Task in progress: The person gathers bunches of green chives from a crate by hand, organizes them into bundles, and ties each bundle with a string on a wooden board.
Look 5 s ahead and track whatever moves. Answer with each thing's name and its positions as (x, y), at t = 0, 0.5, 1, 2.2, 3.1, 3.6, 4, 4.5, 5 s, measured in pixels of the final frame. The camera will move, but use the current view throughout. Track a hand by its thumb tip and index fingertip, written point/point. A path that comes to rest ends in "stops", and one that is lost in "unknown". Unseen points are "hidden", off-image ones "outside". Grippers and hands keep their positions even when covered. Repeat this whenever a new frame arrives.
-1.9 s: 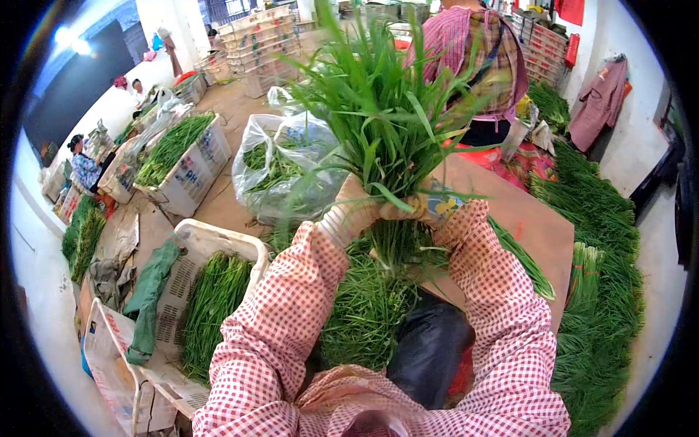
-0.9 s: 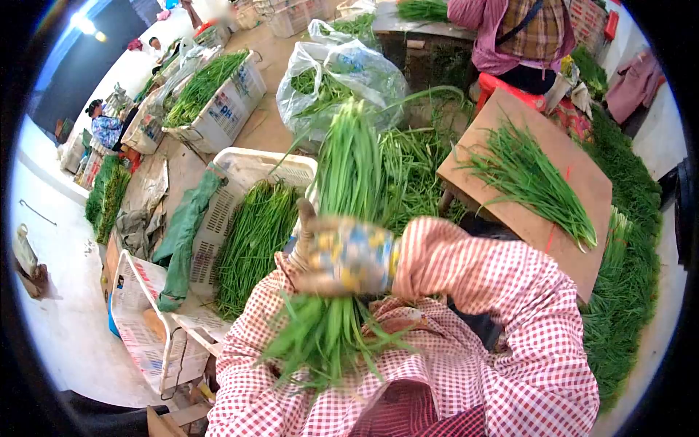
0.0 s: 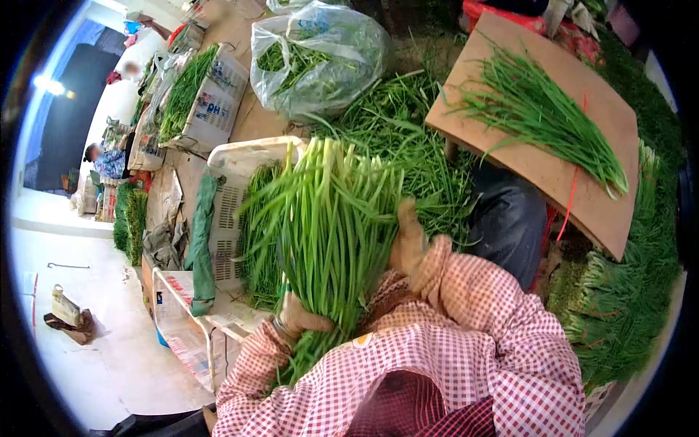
large bunch of green chives: (333, 240) (357, 256) (362, 254) (379, 253) (361, 264) (362, 263) (361, 263) (335, 262) (347, 261)
handful of loose chive leaves: hidden (419, 107) (389, 188) (351, 170) (374, 151) (433, 95) (368, 178) (388, 188) (394, 204)
left hand: (333, 329)/(344, 288) (355, 345)/(368, 314) (358, 329)/(372, 300) (347, 286)/(374, 269) (331, 319)/(352, 305) (345, 323)/(362, 305) (344, 328)/(359, 307) (335, 334)/(348, 309) (341, 337)/(354, 305)
right hand: (411, 201)/(380, 193) (412, 116)/(410, 116) (403, 214)/(377, 195) (374, 175)/(374, 159) (383, 171)/(378, 168) (421, 126)/(421, 112) (399, 205)/(391, 181) (390, 222)/(391, 201) (405, 243)/(405, 234)

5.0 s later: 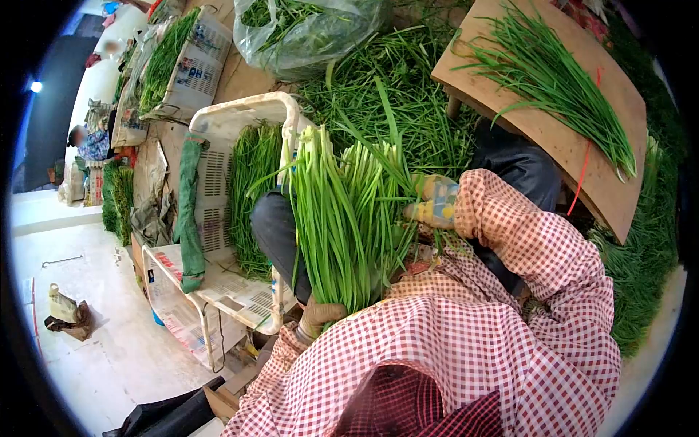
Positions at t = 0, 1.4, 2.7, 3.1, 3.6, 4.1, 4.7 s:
large bunch of green chives: (344, 227) (344, 227) (362, 231) (366, 226) (374, 227) (383, 229) (375, 239)
handful of loose chive leaves: (395, 164) (390, 178) (353, 122) (356, 135) (369, 124) (354, 151) (309, 180)
left hand: (341, 313)/(353, 276) (342, 315)/(338, 284) (336, 313)/(353, 279) (339, 306)/(358, 272) (356, 295)/(363, 264) (372, 295)/(362, 258) (379, 287)/(367, 253)
right hand: (408, 207)/(407, 196) (404, 216)/(400, 205) (371, 176)/(377, 146) (368, 184)/(362, 168) (402, 147)/(393, 129) (384, 164)/(376, 154) (356, 212)/(346, 193)

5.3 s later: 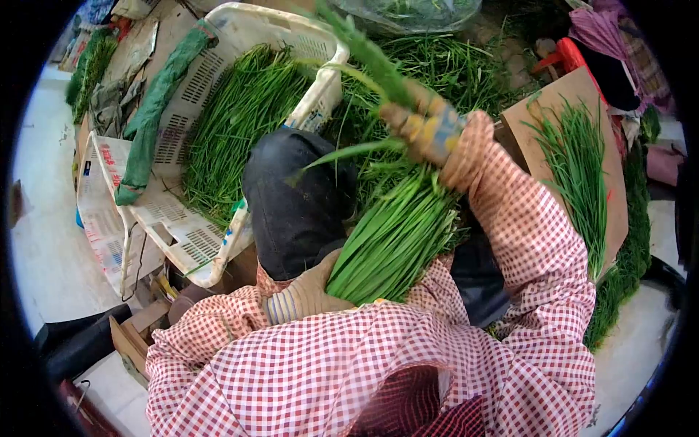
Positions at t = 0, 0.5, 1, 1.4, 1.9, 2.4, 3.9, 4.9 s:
large bunch of green chives: (393, 240) (323, 212) (328, 207) (319, 207) hidden hidden hidden hidden
handful of loose chive leaves: (377, 68) (543, 133) (410, 198) (440, 213) (428, 205) (416, 144) (402, 143) hidden
left hand: (372, 303)/(358, 252) (293, 303)/(316, 269) (298, 300)/(316, 264) (296, 296)/(313, 258) unknown
right hand: (380, 111)/(378, 97) (520, 141)/(520, 131) (399, 235)/(392, 214) (419, 265)/(406, 246) (404, 227)/(399, 221) (401, 176)/(394, 170) (422, 155)/(420, 155) (451, 201)/(440, 187)

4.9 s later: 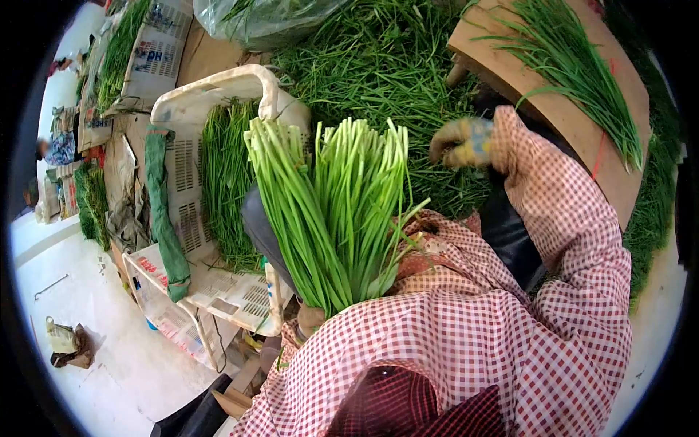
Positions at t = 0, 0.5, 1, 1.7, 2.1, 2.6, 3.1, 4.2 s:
large bunch of green chives: hidden hidden (385, 220) (411, 231) (380, 235) (386, 247) (375, 237) (339, 238)
right hand: (445, 165)/(429, 155) (428, 158)/(426, 167) (449, 89)/(392, 92) (413, 99)/(386, 122) (410, 41)/(397, 54) (358, 228)/(331, 202) (367, 101)/(369, 98) (453, 207)/(411, 147)

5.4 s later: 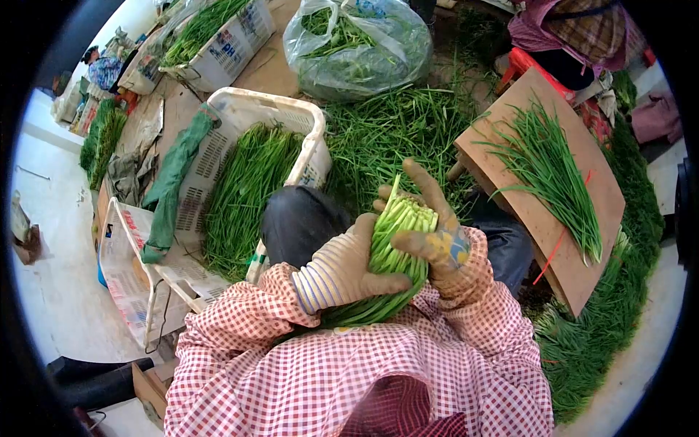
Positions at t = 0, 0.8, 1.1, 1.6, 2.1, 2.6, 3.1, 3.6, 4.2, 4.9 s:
large bunch of green chives: (384, 273) (364, 283) (372, 251) (426, 104) (412, 127) (428, 145) (395, 167) (420, 179) (512, 209) (571, 192)
left hand: (401, 287)/(373, 220) (382, 240)/(380, 237) (375, 228)/(399, 202) (376, 253)/(369, 237) (381, 273)/(397, 253) (393, 248)/(410, 229) (368, 312)/(388, 300) (433, 312)/(455, 301) (483, 181)/(485, 191) (538, 27)/(518, 21)
right hand: (405, 241)/(414, 164) (409, 240)/(395, 199) (454, 190)/(456, 167) (516, 57)/(516, 54) (435, 67)/(440, 58) (491, 53)/(500, 41) (402, 117)/(405, 104) (428, 124)/(435, 114) (566, 244)/(572, 246) (608, 245)/(608, 250)

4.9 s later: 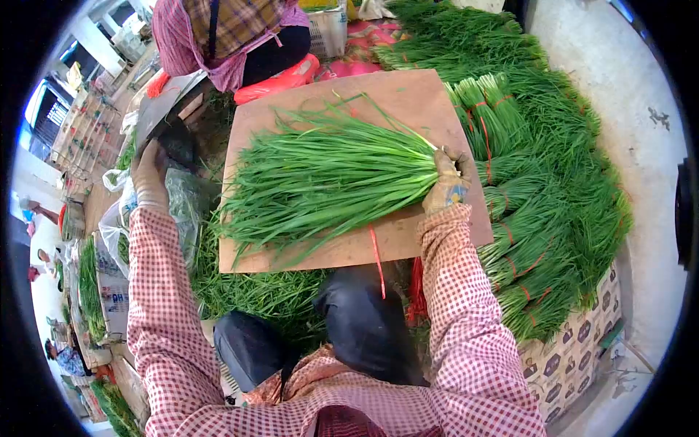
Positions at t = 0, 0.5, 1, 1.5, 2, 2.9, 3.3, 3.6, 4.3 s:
large bunch of green chives: (333, 180) (334, 187) (333, 184) (305, 165) (307, 174) (292, 178) (293, 182) (295, 187) (304, 182)
left hand: (150, 138)/(153, 140) (407, 228)/(414, 151) (380, 217)/(394, 154) (377, 194)/(378, 140) (384, 215)/(386, 176) (384, 214)/(371, 147) (343, 231)/(334, 193) (347, 228)/(334, 193) (297, 181)/(291, 177)
right hand: (437, 151)/(447, 152) (428, 177)/(439, 174) (432, 184)/(437, 173) (402, 194)/(385, 132) (391, 192)/(397, 136) (401, 224)/(386, 147) (402, 214)/(383, 141) (411, 217)/(374, 168) (401, 217)/(379, 153)

